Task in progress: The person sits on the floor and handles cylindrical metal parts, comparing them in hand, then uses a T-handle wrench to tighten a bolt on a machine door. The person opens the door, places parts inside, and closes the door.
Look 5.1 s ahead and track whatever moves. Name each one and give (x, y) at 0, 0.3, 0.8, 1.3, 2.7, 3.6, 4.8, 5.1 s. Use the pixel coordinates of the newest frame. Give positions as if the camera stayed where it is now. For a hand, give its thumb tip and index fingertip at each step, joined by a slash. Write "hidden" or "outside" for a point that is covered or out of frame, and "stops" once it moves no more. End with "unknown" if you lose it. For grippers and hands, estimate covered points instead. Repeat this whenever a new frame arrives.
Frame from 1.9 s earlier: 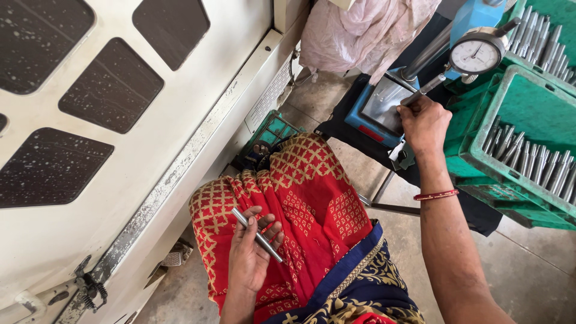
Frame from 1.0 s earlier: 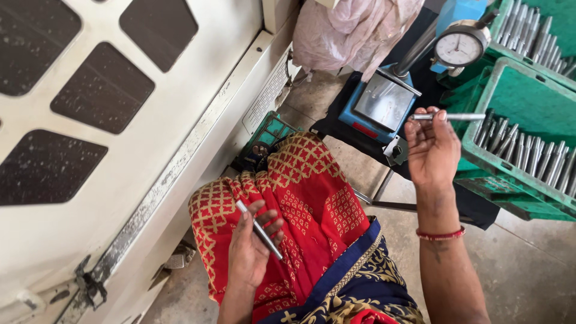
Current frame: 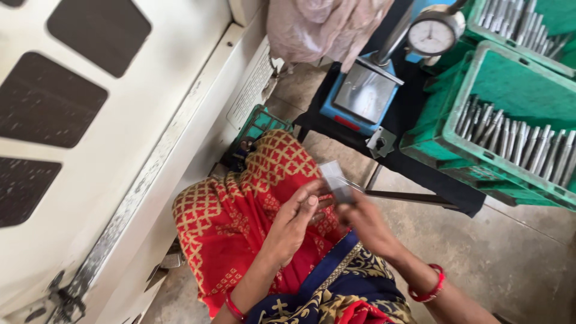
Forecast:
cylindrical steel rod: (331, 183) (390, 165) (381, 156) (378, 182) (261, 242) (261, 260) (247, 266) (256, 265)
cylindrical steel rod: (340, 181) (399, 161) (382, 147) (376, 171) (276, 229) (268, 237) (256, 242) (265, 242)
U-shaped metal snap gauge: (382, 141) (382, 141) (382, 141) (369, 164) (270, 244) (266, 253) (259, 258) (264, 258)
left hand: (312, 197)/(324, 184) (338, 186)/(350, 184) (348, 151)/(360, 156) (365, 149)/(371, 160) (245, 230)/(264, 228) (238, 243)/(262, 248) (230, 246)/(256, 246) (236, 245)/(259, 250)
right hand: (342, 210)/(337, 201) (385, 173)/(393, 167) (387, 162)/(391, 146) (387, 180)/(389, 164) (280, 246)/(277, 236) (270, 266)/(270, 251) (259, 264)/(260, 263) (265, 271)/(267, 262)

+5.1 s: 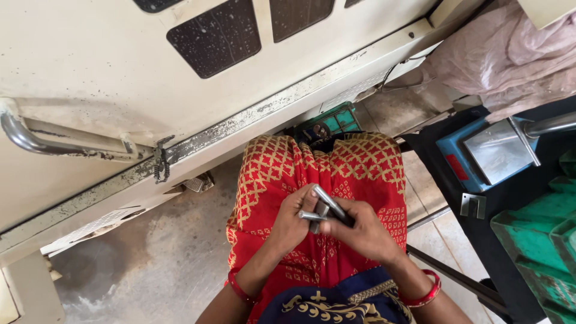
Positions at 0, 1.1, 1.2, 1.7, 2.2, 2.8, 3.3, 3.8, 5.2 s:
cylindrical steel rod: (312, 217) (306, 213) (306, 213) (319, 222) (390, 208) (490, 213) (412, 230) (357, 195) (483, 210)
cylindrical steel rod: (331, 203) (324, 203) (325, 203) (329, 216) (396, 208) (497, 218) (424, 230) (371, 197) (489, 212)
U-shaped metal snap gauge: (318, 216) (309, 216) (309, 217) (315, 214) (298, 206) (320, 209) (321, 221) (322, 236) (304, 184)
left hand: (312, 189)/(322, 206) (299, 186)/(314, 206) (302, 186)/(316, 208) (317, 191)/(319, 211) (295, 181)/(302, 194) (351, 184)/(358, 186) (410, 233)/(428, 211) (359, 191)/(368, 184) (308, 170)/(309, 145)
right hand: (319, 227)/(321, 221) (318, 218)/(324, 218) (319, 219)/(324, 218) (311, 239)/(318, 229) (384, 201)/(381, 209) (475, 212)/(467, 207) (376, 222)/(370, 203) (361, 223)/(355, 203) (493, 243)/(493, 231)

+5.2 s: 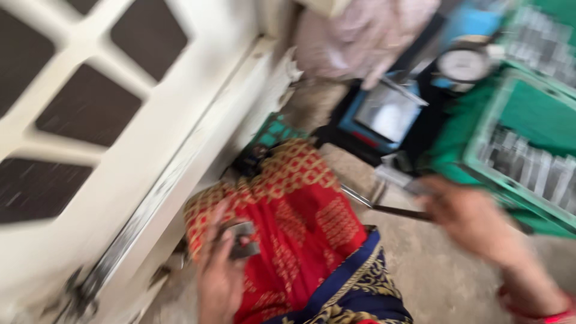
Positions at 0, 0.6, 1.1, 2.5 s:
cylindrical steel rod: (396, 179) (563, 68) outside outside
cylindrical steel rod: (402, 177) (575, 54) outside outside
U-shaped metal snap gauge: (241, 240) (249, 227) (276, 221) (415, 143)
left hand: (228, 233)/(222, 206) (241, 230)/(234, 203) (273, 216)/(271, 190) (337, 288)/(346, 269)
right hand: (422, 202)/(420, 188) (571, 65)/(575, 67) (499, 125)/(491, 123) (503, 153)/(498, 153)

